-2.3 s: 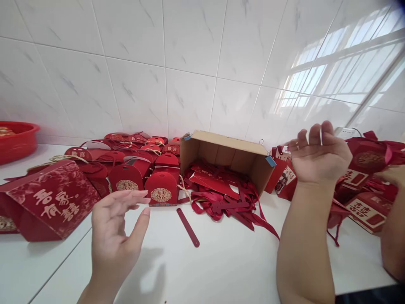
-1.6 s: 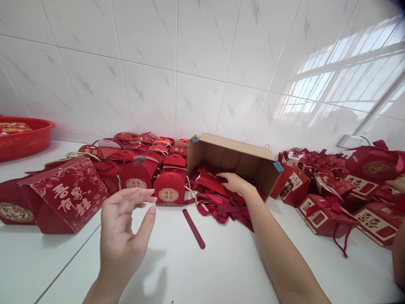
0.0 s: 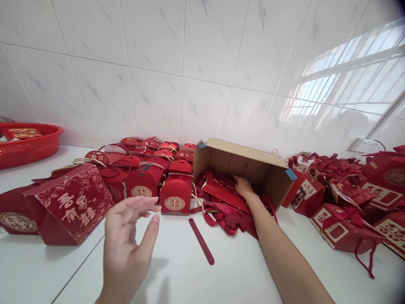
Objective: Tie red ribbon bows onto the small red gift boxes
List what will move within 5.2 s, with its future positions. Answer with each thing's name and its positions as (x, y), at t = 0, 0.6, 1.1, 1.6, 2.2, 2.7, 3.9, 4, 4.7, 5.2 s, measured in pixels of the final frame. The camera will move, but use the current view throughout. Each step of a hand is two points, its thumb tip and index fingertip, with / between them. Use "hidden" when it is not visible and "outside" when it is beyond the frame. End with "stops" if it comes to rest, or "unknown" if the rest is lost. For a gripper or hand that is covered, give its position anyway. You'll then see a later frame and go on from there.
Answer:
red and white cartoon couple gift box: hidden hidden outside outside outside outside (19, 293) (23, 292) (164, 252) (166, 263)
red ribbon strap with brass pin: hidden hidden (208, 217) (189, 227) (172, 264) (151, 283) outside outside (203, 236) (161, 260)
left hand: (157, 215)/(141, 202) (156, 215)/(140, 203) (164, 222)/(165, 213) (163, 232)/(171, 226) (164, 241)/(166, 234) (165, 246)/(170, 243) unknown
right hand: (231, 180)/(232, 176) (235, 172)/(230, 171) (203, 190)/(198, 185) (169, 242)/(164, 235) (172, 248)/(165, 258) (166, 258)/(159, 274) (184, 277)/(195, 273) (184, 280)/(196, 278) (179, 257)/(182, 258) (176, 230)/(175, 234)

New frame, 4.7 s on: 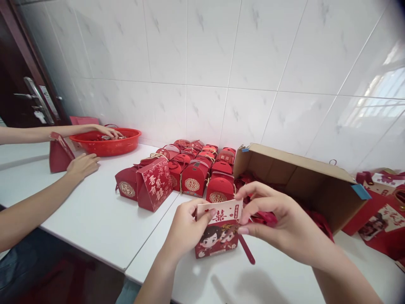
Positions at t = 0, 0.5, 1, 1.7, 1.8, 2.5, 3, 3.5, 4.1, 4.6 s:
red and white cartoon couple gift box: (218, 228) (225, 234) (227, 237) (244, 215) (245, 216) (242, 242) (242, 236) (245, 235) (234, 213) (228, 218)
red ribbon strap with brass pin: (261, 219) (223, 230) (223, 237) (228, 208) (225, 210) (212, 236) (221, 239) (221, 238) (230, 263) (230, 247)
left hand: (216, 209)/(217, 214) (221, 211)/(223, 213) (222, 212)/(224, 216) (225, 216)/(218, 203) (222, 214)/(217, 212) (202, 210)/(204, 202) (224, 229)/(234, 217) (228, 224)/(235, 222) (234, 253)/(241, 244) (229, 238)/(209, 215)
right hand: (240, 229)/(243, 230) (232, 211)/(231, 214) (233, 209)/(231, 215) (241, 188)/(253, 190) (243, 187)/(256, 189) (239, 232)/(251, 228) (240, 232)/(246, 235) (241, 233)/(247, 238) (252, 234)/(250, 255) (241, 229)/(245, 239)

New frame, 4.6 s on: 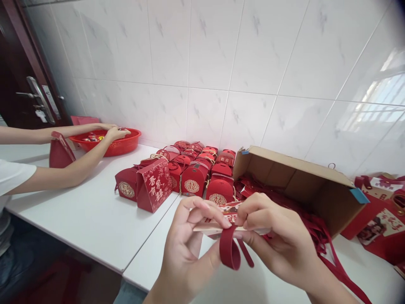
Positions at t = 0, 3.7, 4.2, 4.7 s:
right hand: (240, 231)/(245, 240) (268, 189)/(269, 183) (269, 190)/(270, 189) (274, 193)/(270, 192)

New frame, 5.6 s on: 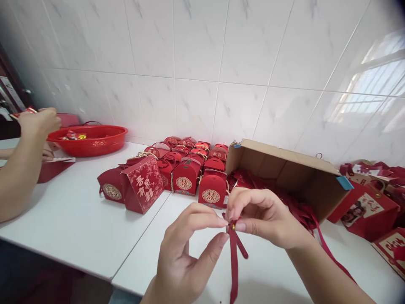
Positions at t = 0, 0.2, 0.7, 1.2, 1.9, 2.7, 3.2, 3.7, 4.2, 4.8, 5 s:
red floral gift box with gold characters: (142, 186) (142, 186) (142, 186) (142, 186) (142, 186) (142, 186) (142, 186) (142, 186) (144, 188) (180, 205) (183, 206)
red ribbon strap with brass pin: (234, 262) (229, 264) (228, 271) (188, 257) (157, 258) (166, 244) (165, 248) (176, 255) (192, 285) (204, 265) (202, 274)
left hand: (218, 236)/(222, 224) (216, 235)/(220, 227) (212, 235)/(211, 233) (208, 230)/(216, 226) (204, 223)/(212, 220) (204, 219)/(208, 220) (201, 213)/(206, 210) (142, 189)/(109, 180) (144, 192)/(127, 183) (174, 192)/(173, 182) (183, 196)/(180, 188)
right hand: (237, 230)/(238, 224) (228, 231)/(222, 219) (222, 242)/(208, 232) (221, 234)/(219, 238) (219, 225)/(217, 228) (214, 219)/(211, 218) (213, 218)/(211, 217) (219, 235)/(215, 235) (223, 245)/(217, 245) (228, 250)/(233, 259) (230, 258)/(234, 265)

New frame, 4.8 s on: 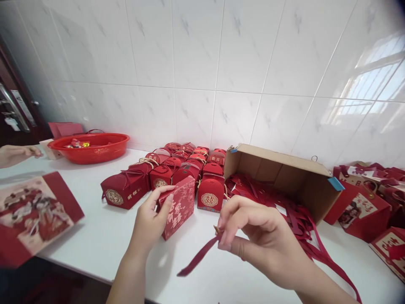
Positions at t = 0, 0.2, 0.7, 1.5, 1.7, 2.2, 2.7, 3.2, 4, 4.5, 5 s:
red floral gift box with gold characters: (179, 207) (182, 208) (202, 229) (207, 228) (206, 228) (207, 225) (207, 222) (208, 223) (212, 220) (213, 217) (213, 210)
red ribbon strap with brass pin: (199, 257) (197, 264) (199, 243) (202, 233) (203, 232) (205, 228) (215, 225) (212, 226) (201, 216) (181, 206) (174, 222)
left hand: (174, 196)/(173, 187) (183, 199)/(180, 192) (201, 208)/(201, 205) (203, 205)/(205, 204) (202, 203)/(202, 202) (201, 205)/(200, 204) (200, 205)/(199, 204) (201, 207)/(199, 204) (211, 213)/(197, 197) (180, 205)/(179, 208) (172, 223)/(166, 210)
right hand: (220, 244)/(223, 251) (222, 251)/(224, 255) (223, 242)/(223, 239) (214, 217)/(213, 217) (213, 217)/(212, 217) (216, 204)/(211, 210) (218, 202)/(210, 210) (213, 207)/(209, 210) (214, 202)/(224, 200) (216, 201)/(224, 201) (222, 204)/(229, 206)

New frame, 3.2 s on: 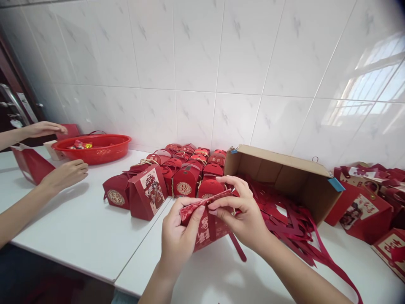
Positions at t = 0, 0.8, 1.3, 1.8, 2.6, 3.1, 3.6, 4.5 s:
red floral gift box with gold characters: (208, 222) (212, 220) (213, 217) (214, 209) (204, 214) (208, 215) (208, 220) (205, 222)
red ribbon strap with brass pin: (212, 225) (201, 216) (181, 206) (175, 221) (166, 223) (189, 239) (191, 239) (194, 243)
left hand: (202, 207)/(200, 204) (211, 213)/(197, 197) (181, 205)/(179, 208) (172, 222)/(166, 210) (148, 205)/(138, 198) (193, 223)/(202, 216) (201, 222)/(208, 216) (200, 234)/(207, 219)
right hand: (213, 207)/(209, 210) (214, 202)/(223, 200) (216, 202)/(224, 201) (222, 204)/(229, 205) (214, 223)/(220, 223) (212, 226)/(218, 226) (211, 230)/(217, 230) (212, 230)/(217, 229)

